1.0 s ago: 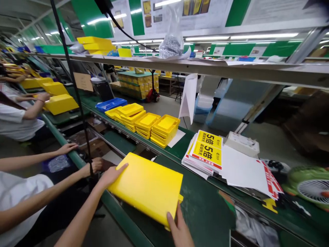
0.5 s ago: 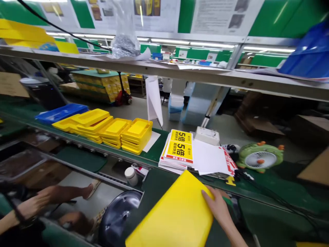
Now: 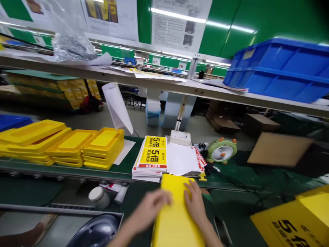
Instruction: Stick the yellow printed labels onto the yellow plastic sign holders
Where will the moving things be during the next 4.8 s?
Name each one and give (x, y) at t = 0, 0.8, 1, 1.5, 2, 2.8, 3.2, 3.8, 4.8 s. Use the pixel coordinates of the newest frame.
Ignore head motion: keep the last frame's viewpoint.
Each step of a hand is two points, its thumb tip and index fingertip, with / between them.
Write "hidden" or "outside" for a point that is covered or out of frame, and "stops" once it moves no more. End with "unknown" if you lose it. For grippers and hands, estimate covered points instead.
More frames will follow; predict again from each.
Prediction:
yellow plastic sign holder: (176, 214) (181, 227) stops
yellow printed label: (154, 157) (179, 178) (178, 181) (172, 185) (153, 189) (159, 195) (185, 216) (181, 211) (179, 212)
yellow printed label: (155, 143) (160, 167) (162, 169) (156, 178) (142, 213) (147, 165) stops
white backing sheet with red strip: (154, 153) (174, 176) (174, 179) (168, 185) (164, 179) (162, 164) stops
right hand: (187, 192)/(186, 184) (193, 194)/(186, 189) (189, 199)/(184, 194) (175, 210)/(172, 200) (175, 185)/(173, 183) (172, 211)/(166, 207) outside/(195, 235) (201, 236)/(199, 227) (204, 242)/(204, 231)

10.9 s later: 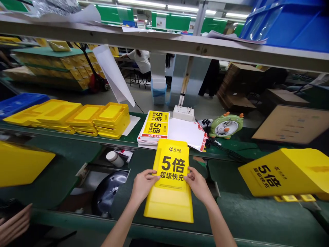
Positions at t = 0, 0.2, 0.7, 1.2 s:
yellow printed label: (173, 167) (173, 167) (173, 166) (173, 174)
left hand: (160, 176)/(156, 174) (159, 176)/(156, 174) (160, 177)/(157, 176) (156, 188)/(146, 173)
right hand: (185, 177)/(186, 169) (185, 176)/(187, 169) (186, 176)/(187, 169) (188, 188)/(198, 176)

